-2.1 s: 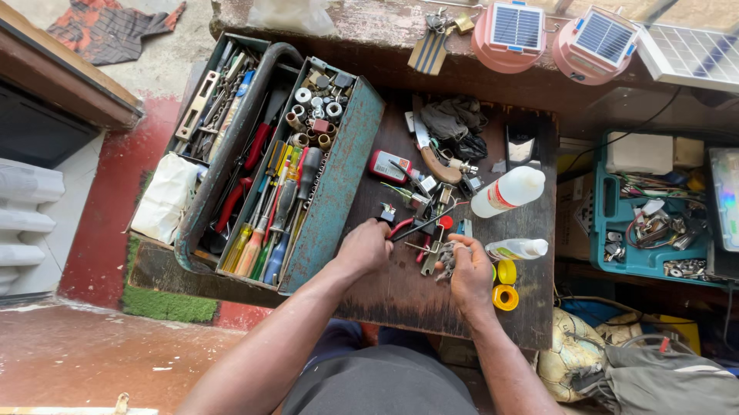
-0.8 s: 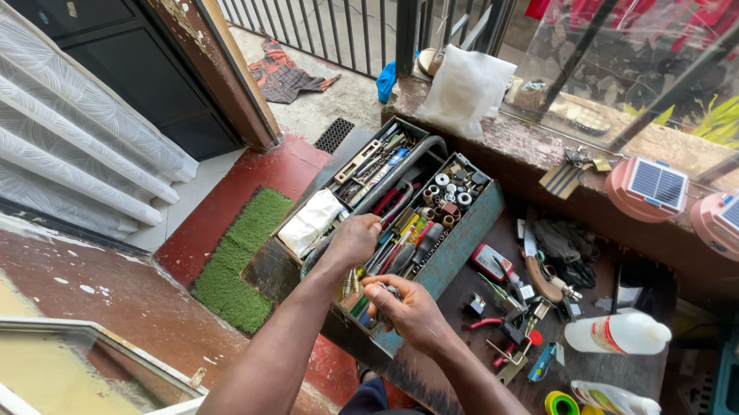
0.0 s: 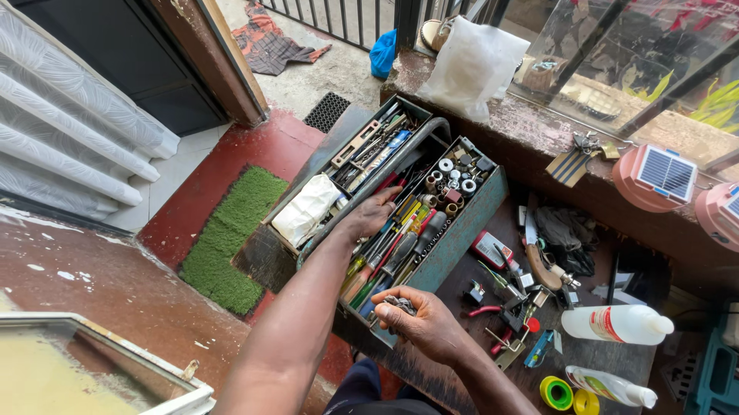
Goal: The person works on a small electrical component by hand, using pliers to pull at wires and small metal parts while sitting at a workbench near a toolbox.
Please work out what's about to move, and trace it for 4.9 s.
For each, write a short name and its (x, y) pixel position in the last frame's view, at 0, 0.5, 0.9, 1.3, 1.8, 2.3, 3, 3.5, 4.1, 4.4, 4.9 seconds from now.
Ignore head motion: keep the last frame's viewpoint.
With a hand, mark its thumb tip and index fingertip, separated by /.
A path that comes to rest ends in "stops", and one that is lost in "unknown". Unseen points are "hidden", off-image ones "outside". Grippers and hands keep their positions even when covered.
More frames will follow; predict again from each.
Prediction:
small crumpled grey rag: (400, 305) (417, 294) (512, 313) (538, 336) hidden hidden hidden hidden hidden hidden hidden
small black and silver switch: (473, 294) (473, 294) (473, 294) (480, 296) (479, 292) (483, 297) (363, 236) (365, 229) hidden hidden hidden
white block component with metal probe: (523, 281) (523, 281) (523, 281) (523, 281) (523, 281) (500, 290) (425, 240) (386, 213) hidden hidden hidden
left hand: (393, 206)/(400, 191) (367, 210)/(380, 230) (451, 255)/(459, 244) (471, 300)/(484, 289) (484, 301)/(483, 288) (485, 309)/(487, 292) (366, 239)/(370, 224) (375, 233)/(373, 223) (352, 253)/(357, 246) (333, 278)/(333, 265) (353, 238)/(357, 251)
right hand: (381, 306)/(373, 305) (400, 292)/(391, 288) (522, 298)/(511, 291) (531, 328)/(538, 319) (500, 330)/(513, 308) (503, 309)/(524, 294) (435, 243)/(442, 247) (383, 209)/(397, 209) (361, 214)/(371, 211) (356, 239)/(359, 237) (387, 230)/(380, 222)

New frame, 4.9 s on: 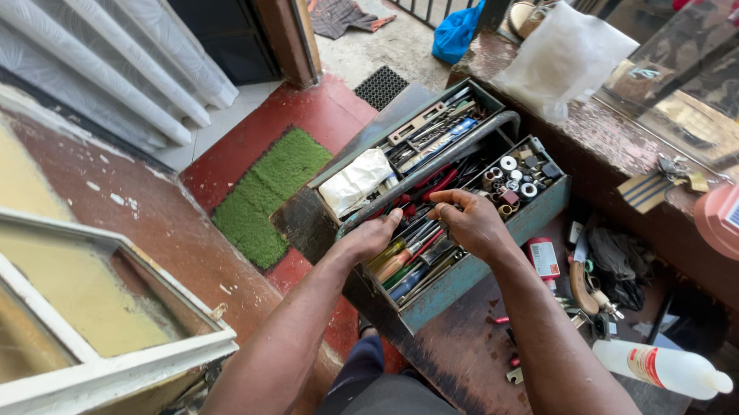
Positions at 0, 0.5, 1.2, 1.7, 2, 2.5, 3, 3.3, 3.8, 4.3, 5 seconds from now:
small crumpled grey rag: hidden hidden (541, 340) (525, 325) (525, 314) (530, 304) (590, 279) (525, 277) (535, 266) (467, 225) (481, 207)
black igniter block with curved cable: (529, 326) (529, 326) (521, 297) (509, 292) (512, 326) (504, 327) (508, 263) (517, 258) (540, 254) (448, 205) (443, 180)
left hand: (398, 210)/(397, 224) (501, 263)/(506, 254) (536, 343)/(521, 327) (537, 340)/(524, 317) (532, 348)/(529, 325) (515, 347)/(524, 329) (504, 251)/(530, 252) (511, 252)/(529, 253) (535, 244)/(552, 240) (453, 206)/(462, 192) (431, 185)/(433, 173)
right hand: (439, 207)/(432, 198) (560, 315)/(559, 310) (564, 331)/(552, 319) (528, 309)/(521, 310) (536, 299)/(528, 301) (535, 286)/(528, 288) (621, 283)/(610, 266) (559, 266)/(541, 258) (521, 261)/(513, 254) (487, 200)/(479, 208) (464, 192)/(462, 202)

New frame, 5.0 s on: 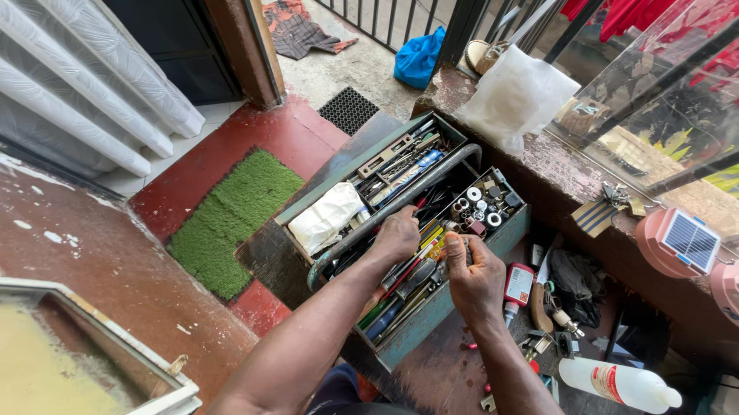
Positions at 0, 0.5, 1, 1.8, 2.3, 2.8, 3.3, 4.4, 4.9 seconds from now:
black igniter block with curved cable: (423, 211) (447, 198) hidden hidden hidden hidden hidden hidden hidden
left hand: (413, 218)/(413, 205) (440, 204)/(444, 197) (432, 212)/(437, 202) (420, 207)/(412, 201) (421, 216)/(426, 212) (420, 221)/(436, 215) (430, 200)/(425, 187) (498, 342)/(500, 337) (503, 343)/(499, 332)
right hand: (449, 236)/(446, 243) (460, 235)/(453, 247) (472, 176)/(466, 176) (431, 197)/(437, 199) (474, 183)/(476, 179) (463, 194)/(466, 189) (483, 204)/(483, 204) (562, 352)/(557, 351) (544, 369)/(538, 366)

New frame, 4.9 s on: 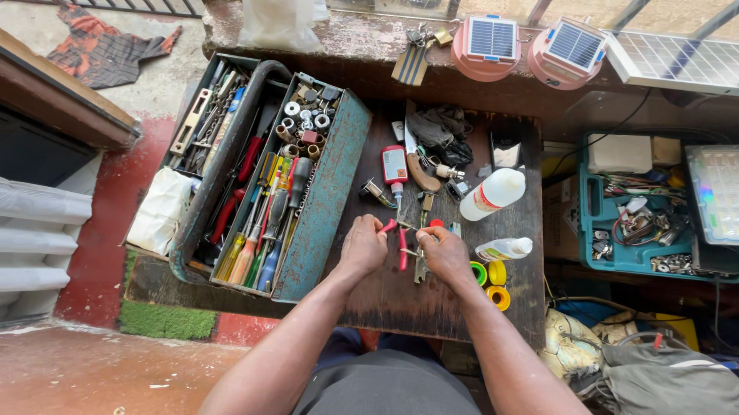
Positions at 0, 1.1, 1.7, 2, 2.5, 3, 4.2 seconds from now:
red-handled pliers: (397, 235) (384, 235) (380, 219) (393, 199) (385, 189) (377, 220) (215, 215)
small crumpled grey rag: hidden (394, 211) (394, 198) (410, 196) hidden hidden hidden
left hand: (384, 233)/(377, 226) (375, 225)/(394, 232) (364, 210)/(398, 216) (382, 192)/(403, 207) (375, 180)/(387, 193) (373, 213)/(372, 216) (218, 238)/(216, 239)
right hand: (421, 234)/(422, 234) (399, 211)/(395, 204) (397, 189)/(380, 191) (412, 200)/(409, 184) (400, 205)/(391, 207) (387, 207)/(379, 218) (222, 202)/(233, 213)

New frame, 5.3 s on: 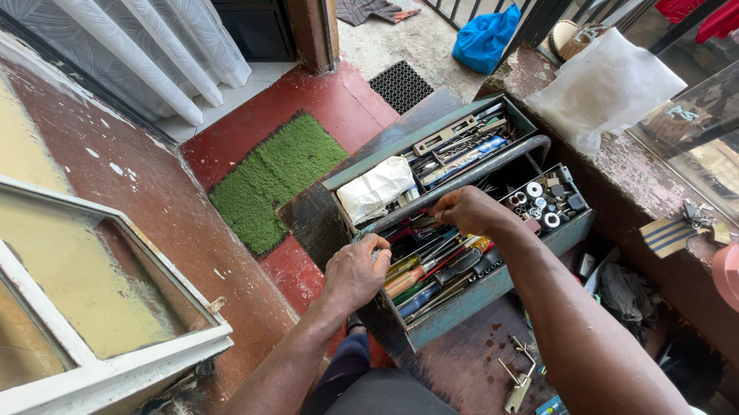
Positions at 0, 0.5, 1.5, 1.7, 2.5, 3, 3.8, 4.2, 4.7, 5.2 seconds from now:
red-handled pliers: (418, 226) (430, 217) (423, 222) (432, 223) hidden hidden hidden hidden hidden hidden
small crumpled grey rag: hidden hidden hidden hidden (532, 350) (525, 362) (547, 352) (549, 342) (521, 324) (534, 361)
brass-coloured metal bracket with pins: (518, 390) (518, 390) (518, 390) (518, 390) (522, 366) (529, 376) (553, 371) (549, 361) (537, 344) (540, 350)
left hand: (386, 252)/(384, 246) (387, 252)/(384, 249) (409, 236)/(413, 228) (419, 233)/(423, 225) (535, 366)/(537, 336) (555, 390)/(523, 359) (568, 396)/(557, 333) (567, 388)/(559, 325) (543, 344)/(528, 322) (555, 350)/(546, 343)
right hand: (438, 217)/(434, 214) (446, 215)/(441, 216) (440, 225)/(441, 223) (446, 225)/(445, 222) (525, 384)/(534, 375) (566, 376)/(559, 366) (595, 400)/(579, 379) (591, 395)/(577, 379) (580, 384)/(562, 368) (585, 378)/(571, 366)

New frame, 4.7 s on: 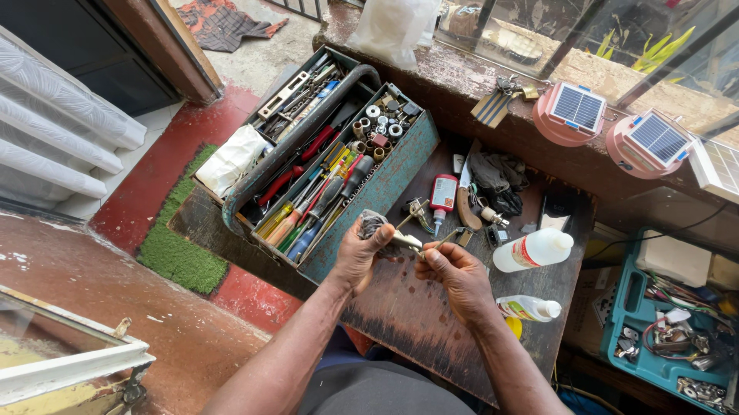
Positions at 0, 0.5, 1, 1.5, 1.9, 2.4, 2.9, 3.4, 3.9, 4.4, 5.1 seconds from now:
small crumpled grey rag: (372, 226) (380, 247) (380, 253) (380, 243) (377, 242) (373, 239) (385, 245) (388, 246) (390, 245) stops
brass-coloured metal bracket with pins: (408, 241) (408, 245) (406, 240) (404, 230) (401, 235) (397, 231) (406, 230) (412, 232) (408, 233) (410, 232) (419, 223)
left hand: (386, 232)/(384, 224) (385, 230)/(391, 231) (394, 248)/(386, 238) (394, 238)/(384, 229) (395, 240)/(383, 228) (392, 236)/(380, 228) (397, 235)/(388, 227) (400, 237)/(392, 230) (405, 236)/(393, 230) stops
right hand: (434, 253)/(425, 249) (437, 247)/(430, 244) (417, 255)/(414, 248) (433, 244)/(421, 244) (420, 245)/(417, 230) (412, 248)/(404, 246) (416, 252)/(416, 238) (412, 265)/(411, 256) (407, 259)/(413, 246) (412, 259)/(420, 247) (426, 250)/(425, 248)

